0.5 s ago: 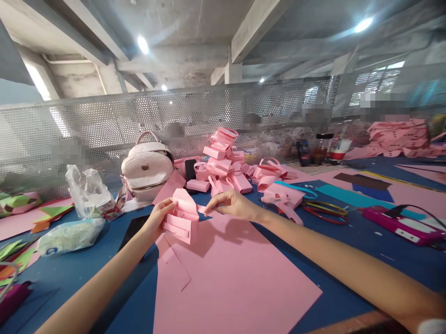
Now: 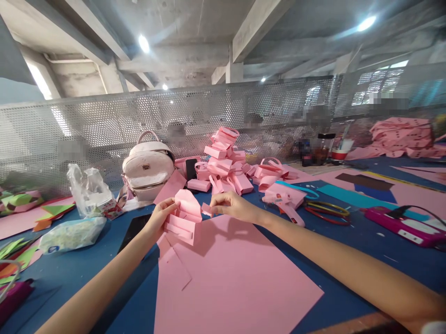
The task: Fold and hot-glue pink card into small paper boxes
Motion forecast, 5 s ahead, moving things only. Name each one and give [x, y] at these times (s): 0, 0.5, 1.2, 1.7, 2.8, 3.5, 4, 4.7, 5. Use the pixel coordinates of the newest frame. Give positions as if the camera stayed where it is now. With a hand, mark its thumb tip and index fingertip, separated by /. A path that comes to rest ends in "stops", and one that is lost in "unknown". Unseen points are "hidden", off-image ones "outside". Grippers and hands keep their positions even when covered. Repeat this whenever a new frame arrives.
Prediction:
pink paper box with flap: [183, 218] [185, 217] [184, 217] [201, 226] [194, 242] [194, 247] [195, 243] stops
narrow pink card strip: [206, 210] [208, 213] [209, 210] [207, 205] [205, 219] [205, 223] [213, 210] [210, 212] [209, 212]
left hand: [181, 201]/[183, 201] [181, 201]/[183, 200] [178, 198]/[181, 198] [193, 208]/[195, 206] [197, 210]/[195, 214] [202, 216]/[199, 219] [197, 214]/[196, 215] stops
right hand: [209, 211]/[211, 216] [206, 213]/[207, 216] [211, 211]/[207, 213] [210, 203]/[210, 207] [208, 222]/[202, 210] [205, 224]/[207, 223] [234, 195]/[222, 193] [287, 211]/[287, 206] [279, 206]/[277, 208]

